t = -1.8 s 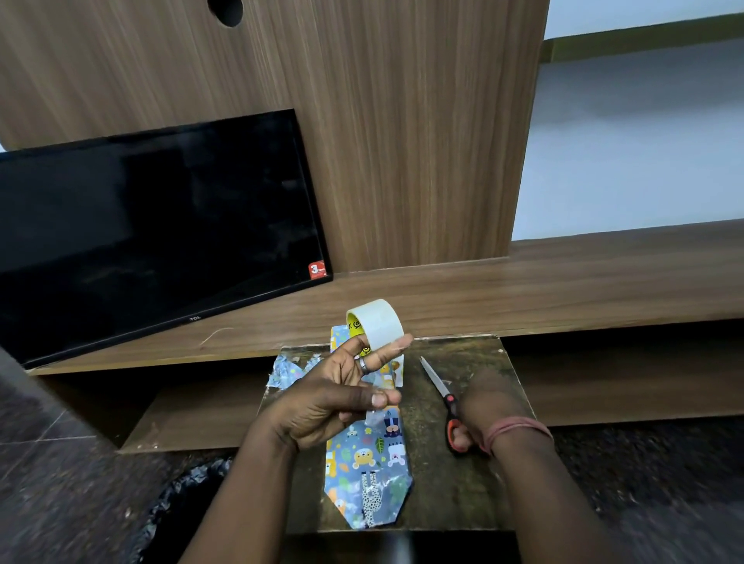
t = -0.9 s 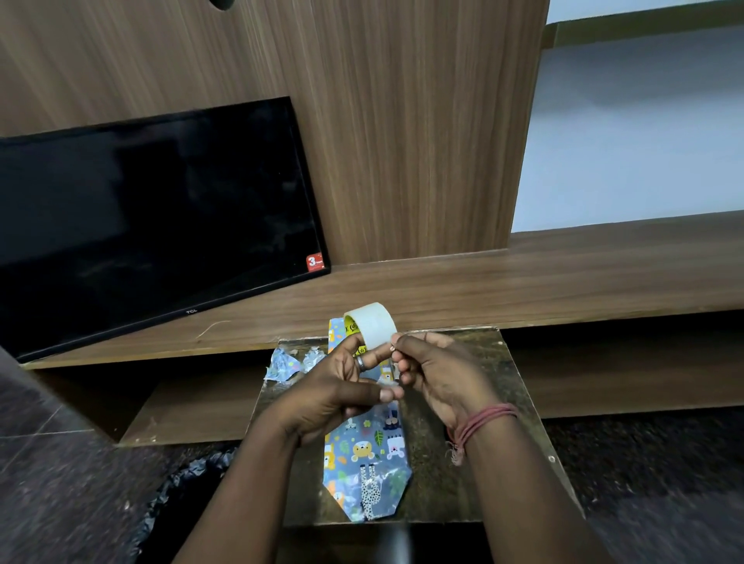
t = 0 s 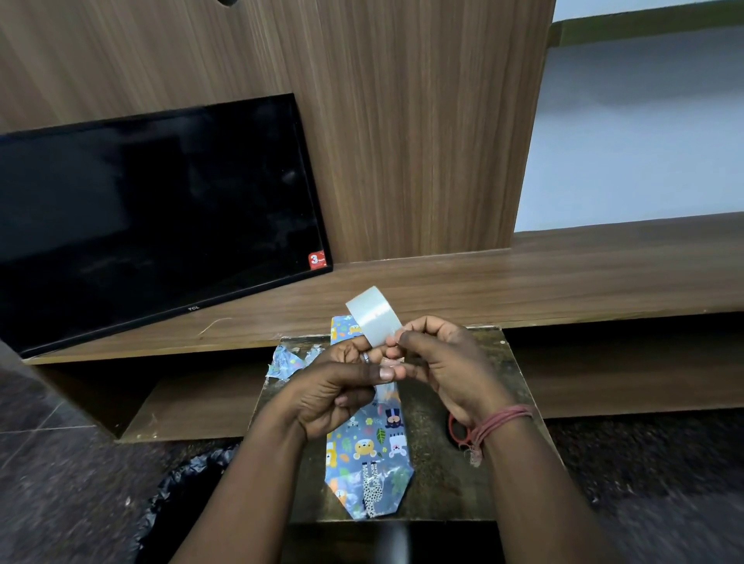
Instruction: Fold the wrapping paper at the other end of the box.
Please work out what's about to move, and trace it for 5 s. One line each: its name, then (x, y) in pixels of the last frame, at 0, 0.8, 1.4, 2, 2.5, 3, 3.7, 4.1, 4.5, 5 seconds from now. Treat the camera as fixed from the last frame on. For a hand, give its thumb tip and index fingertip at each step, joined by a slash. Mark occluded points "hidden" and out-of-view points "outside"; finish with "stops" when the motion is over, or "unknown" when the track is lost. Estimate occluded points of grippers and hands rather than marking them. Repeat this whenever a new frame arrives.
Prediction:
box wrapped in blue patterned paper: (366, 419) (366, 419) (366, 419) (366, 419) (366, 419) (366, 419) (361, 412) (356, 377) (359, 358) (346, 357)
tape roll with yellow core: (374, 316) (370, 324) (383, 332) (472, 355) (458, 394) stops
small piece of clear tape: (391, 366) (395, 369) (397, 376) (403, 394) (376, 379) (367, 417) (399, 364) (416, 335) (417, 296) (395, 290)
left hand: (393, 384)/(402, 351) (383, 391)/(398, 351) (396, 395)/(409, 359) (401, 382)/(400, 355) (370, 375)/(371, 357) (351, 397)/(347, 364) (367, 508)/(349, 410) (359, 424)/(342, 377) (347, 378)/(336, 336) (342, 376)/(322, 342)
right hand: (396, 335)/(395, 336) (398, 333)/(405, 338) (420, 354)/(413, 343) (493, 368)/(489, 367) (434, 358)/(437, 374) (366, 429)/(379, 406) (396, 462)/(432, 379) (398, 395)/(453, 319) (390, 355)/(456, 275) (357, 381)/(424, 270)

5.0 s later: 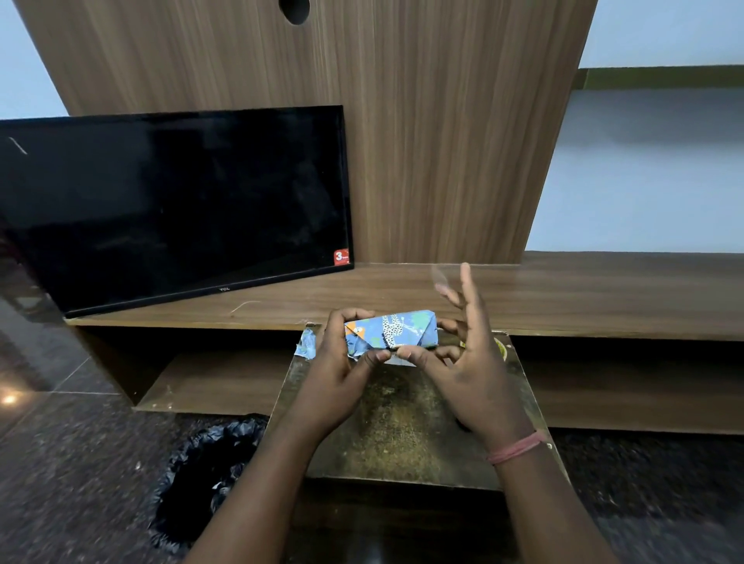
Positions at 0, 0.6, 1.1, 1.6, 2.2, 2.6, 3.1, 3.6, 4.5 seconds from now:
box wrapped in blue patterned paper: (391, 331) (389, 329) (385, 314) (391, 314) (394, 310) (392, 307) stops
small piece of clear tape: (441, 279) (417, 264) (397, 258) (395, 235) (415, 239) (430, 238) (406, 304) hidden hidden
left hand: (385, 348)/(370, 319) (389, 338)/(374, 315) (382, 326)/(369, 272) (390, 302)/(392, 276) (381, 291)/(376, 289) (391, 303)/(365, 297) (392, 307)/(366, 300) (395, 311)/(369, 302) (387, 316)/(365, 307)
right hand: (402, 350)/(466, 266) (398, 341)/(448, 256) (398, 311)/(422, 242) (403, 292)/(430, 208) (418, 303)/(450, 225) (413, 306)/(465, 226) (419, 300)/(470, 264) (407, 305)/(454, 280) (407, 306)/(451, 285)

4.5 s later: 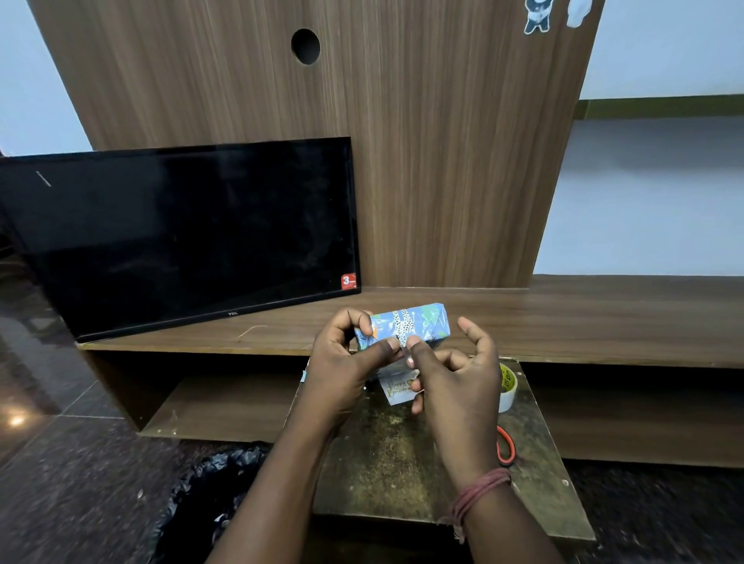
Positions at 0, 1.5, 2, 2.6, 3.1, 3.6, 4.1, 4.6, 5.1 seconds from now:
box wrapped in blue patterned paper: (399, 333) (408, 333) (407, 333) (409, 323) (416, 336) (404, 340) (404, 341) (383, 341) (384, 361)
left hand: (394, 346)/(371, 337) (406, 335)/(368, 329) (401, 330)/(359, 326) (420, 337)/(379, 278) (424, 351)/(400, 309) (405, 377)/(368, 326) (405, 390)/(364, 342) (362, 382)/(368, 368) (357, 370)/(376, 366)
right hand: (414, 337)/(457, 314) (418, 343)/(452, 326) (416, 337)/(454, 321) (432, 338)/(439, 321) (454, 343)/(445, 334) (426, 379)/(441, 345) (424, 402)/(437, 369) (429, 405)/(423, 390) (427, 384)/(421, 368)

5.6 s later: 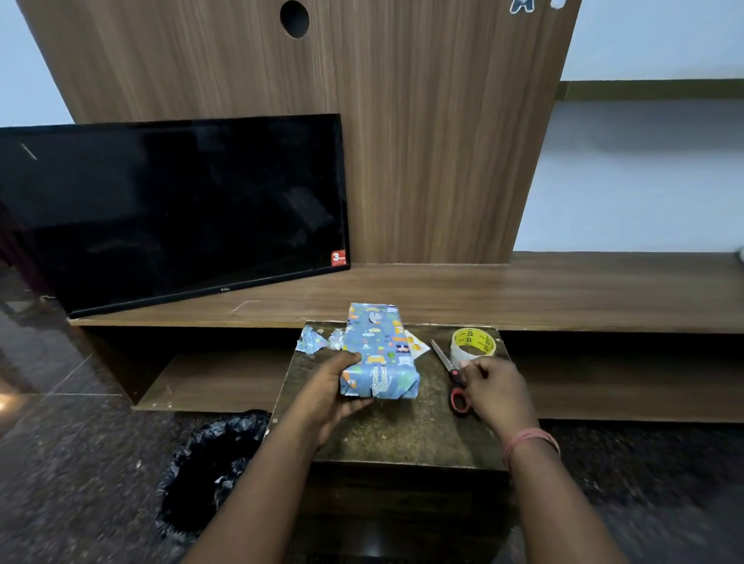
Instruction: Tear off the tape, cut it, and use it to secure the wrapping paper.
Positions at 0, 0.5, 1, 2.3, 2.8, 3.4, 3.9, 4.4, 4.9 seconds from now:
box wrapped in blue patterned paper: (378, 350) (382, 371) stops
tape roll with yellow core: (473, 349) (473, 349) (473, 344) (397, 339) (391, 346) (390, 344) (387, 327) (385, 313) (401, 313)
left hand: (360, 356)/(369, 354) (367, 397)/(371, 397) (368, 404)/(369, 402) (389, 354)/(399, 351) (374, 359)/(389, 354) (364, 356)/(382, 348) (357, 352)/(374, 343) (354, 350)/(369, 338) (398, 350)/(402, 334)
right hand: (462, 361)/(465, 388) (476, 374)/(476, 362) (472, 368)/(470, 356) (409, 355)/(410, 359) (397, 364)/(406, 358) (389, 364)/(403, 361) (395, 365)/(404, 362) (382, 367)/(376, 360) (389, 343)/(395, 347)

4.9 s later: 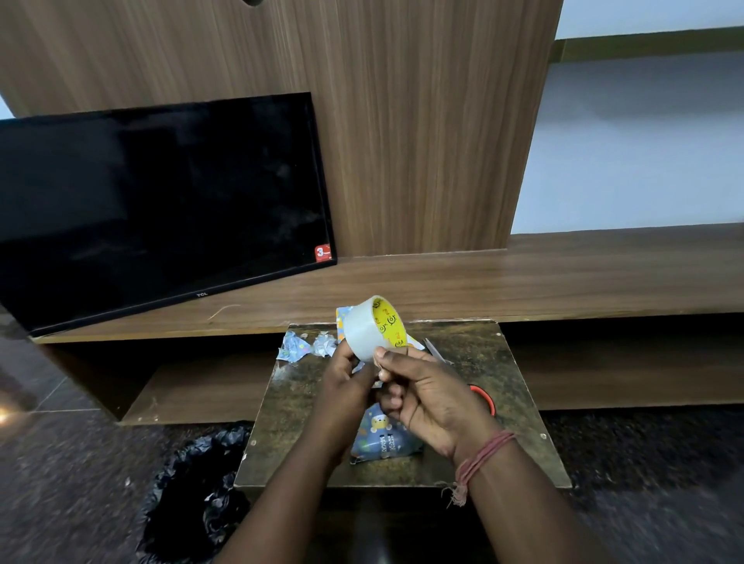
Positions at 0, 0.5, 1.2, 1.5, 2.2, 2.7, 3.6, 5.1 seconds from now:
box wrapped in blue patterned paper: (374, 381) (374, 381) (374, 381) (374, 381) (374, 381) (374, 381) (374, 381) (378, 358)
tape roll with yellow core: (374, 329) (352, 345) (344, 342) (344, 337) (313, 339) (393, 332) (484, 325) (480, 341)
small strip of clear tape: hidden hidden (366, 373) (365, 372) (380, 371) (479, 320) (494, 327) (429, 362)
left hand: (384, 361)/(388, 341) (365, 338)/(379, 345) (353, 337)/(358, 336) (350, 335)/(360, 332) (320, 326)/(333, 325) (391, 334)/(399, 336) (480, 350)/(487, 351) (379, 406)/(368, 369)
right hand: (371, 355)/(379, 359) (367, 365)/(381, 370) (362, 378)/(364, 381) (363, 378)/(364, 382) (368, 385)/(375, 385) (473, 312)/(477, 321) (489, 318)/(490, 326) (429, 337)/(427, 365)

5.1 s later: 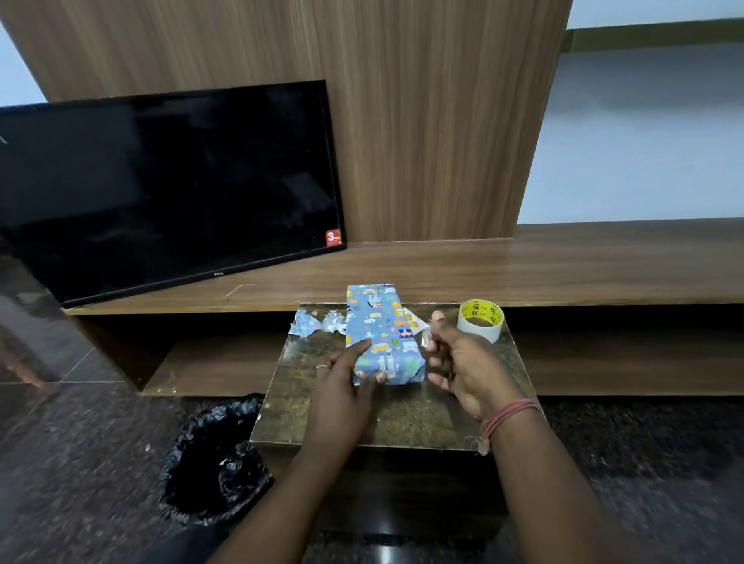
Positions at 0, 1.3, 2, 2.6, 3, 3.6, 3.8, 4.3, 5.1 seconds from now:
box wrapped in blue patterned paper: (382, 333) (380, 310) (383, 316) (381, 314) (378, 307) (399, 314) (399, 309) (389, 302) (399, 300)
small strip of clear tape: (429, 334) (419, 300) (415, 311) (416, 307) (421, 306) (434, 299) (424, 290) (412, 277) hidden
left hand: (382, 374)/(373, 340) (354, 316)/(360, 297) (364, 323)/(370, 304) (366, 322)/(374, 307) (378, 324)/(386, 311) (372, 314)/(379, 300) (367, 311)/(373, 296) (355, 302)/(360, 288) (371, 323)/(383, 312)
right hand: (430, 311)/(427, 336) (424, 285)/(433, 326) (416, 293)/(423, 333) (420, 296)/(435, 344) (420, 296)/(441, 348) (429, 293)/(433, 349) (427, 296)/(428, 339) (424, 305)/(431, 342) (424, 309)/(427, 288)

